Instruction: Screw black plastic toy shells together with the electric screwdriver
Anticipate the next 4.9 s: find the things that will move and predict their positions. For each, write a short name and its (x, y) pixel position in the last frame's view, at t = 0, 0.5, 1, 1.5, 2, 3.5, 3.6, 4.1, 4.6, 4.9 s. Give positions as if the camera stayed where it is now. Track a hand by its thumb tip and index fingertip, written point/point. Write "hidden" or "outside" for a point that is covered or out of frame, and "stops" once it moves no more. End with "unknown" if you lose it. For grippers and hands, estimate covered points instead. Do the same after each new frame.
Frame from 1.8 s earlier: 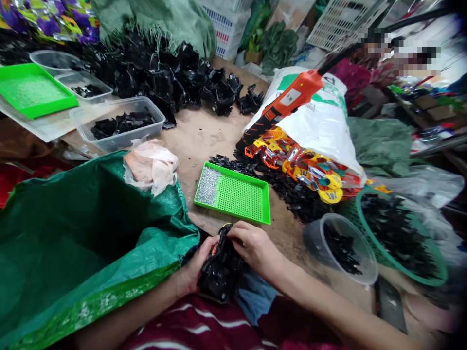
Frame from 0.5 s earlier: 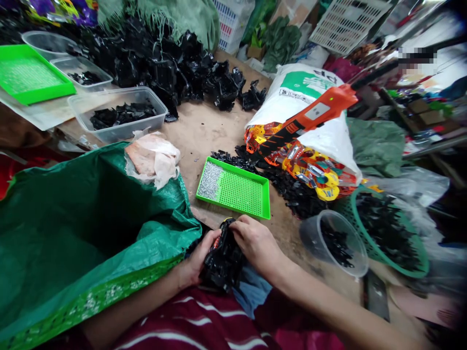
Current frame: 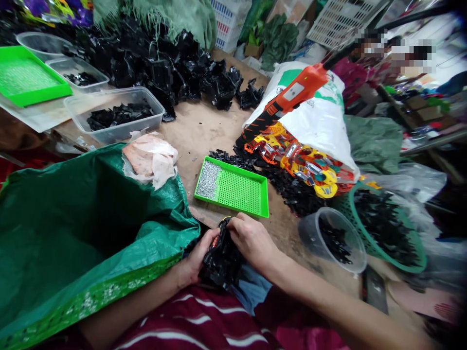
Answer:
black plastic toy shell assembly: (220, 259) (223, 255) (223, 255) (224, 254) (225, 256) (224, 255) (224, 255) (223, 250) stops
orange electric screwdriver: (287, 99) (287, 99) (313, 130) (323, 167) (309, 218) (310, 208) (321, 193) (275, 153) (265, 153) (262, 149)
left hand: (220, 230)/(230, 242) (219, 229)/(228, 247) (219, 226)/(231, 236) (220, 229)/(229, 246) (221, 229)/(228, 245) (218, 229)/(227, 244) (219, 228)/(229, 242) (221, 220)/(232, 231) (220, 223)/(226, 235) (218, 221)/(230, 237)
right hand: (233, 228)/(229, 233) (282, 189)/(285, 175) (283, 127)/(285, 123) (286, 165)/(287, 162) (269, 208)/(272, 212) (268, 196)/(270, 198) (277, 182)/(280, 184) (252, 144)/(254, 148) (242, 145)/(245, 149) (241, 140)/(243, 146)

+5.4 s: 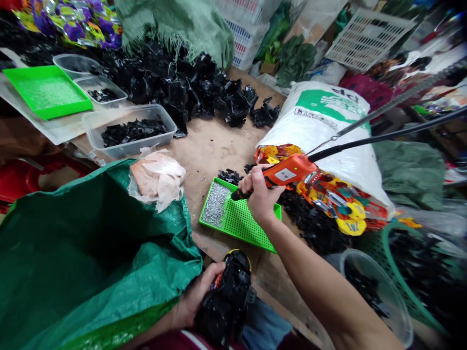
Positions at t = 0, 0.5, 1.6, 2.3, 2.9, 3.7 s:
orange electric screwdriver: (277, 176) (277, 176) (323, 189) (349, 274) (328, 256) (320, 245)
left hand: (224, 260)/(238, 273) (227, 259)/(238, 271) (226, 261)/(239, 283) (228, 262)/(234, 281) stops
right hand: (254, 168)/(258, 173) (254, 169)/(258, 174) (286, 177)/(285, 186) (297, 253)/(299, 264) (286, 237)/(289, 248) (283, 232)/(288, 238)

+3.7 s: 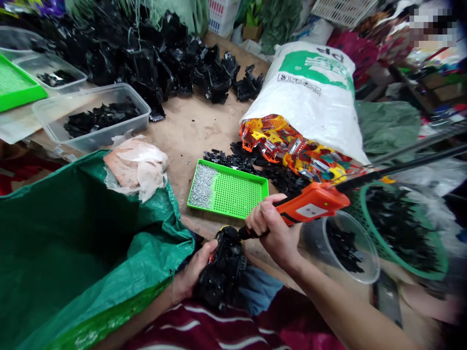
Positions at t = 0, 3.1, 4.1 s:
orange electric screwdriver: (298, 210) (278, 147) (296, 217)
right hand: (263, 203)/(269, 208) (249, 141)/(253, 149) (255, 208)/(260, 217)

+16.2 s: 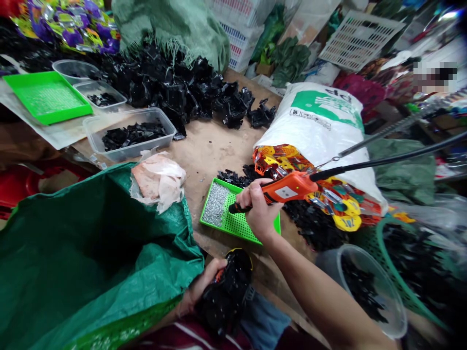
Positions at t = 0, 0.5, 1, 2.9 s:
orange electric screwdriver: (277, 192) (289, 193) (354, 282) (336, 283)
right hand: (252, 183)/(256, 188) (262, 182)/(265, 190) (297, 255)/(297, 266) (282, 260)/(284, 273)

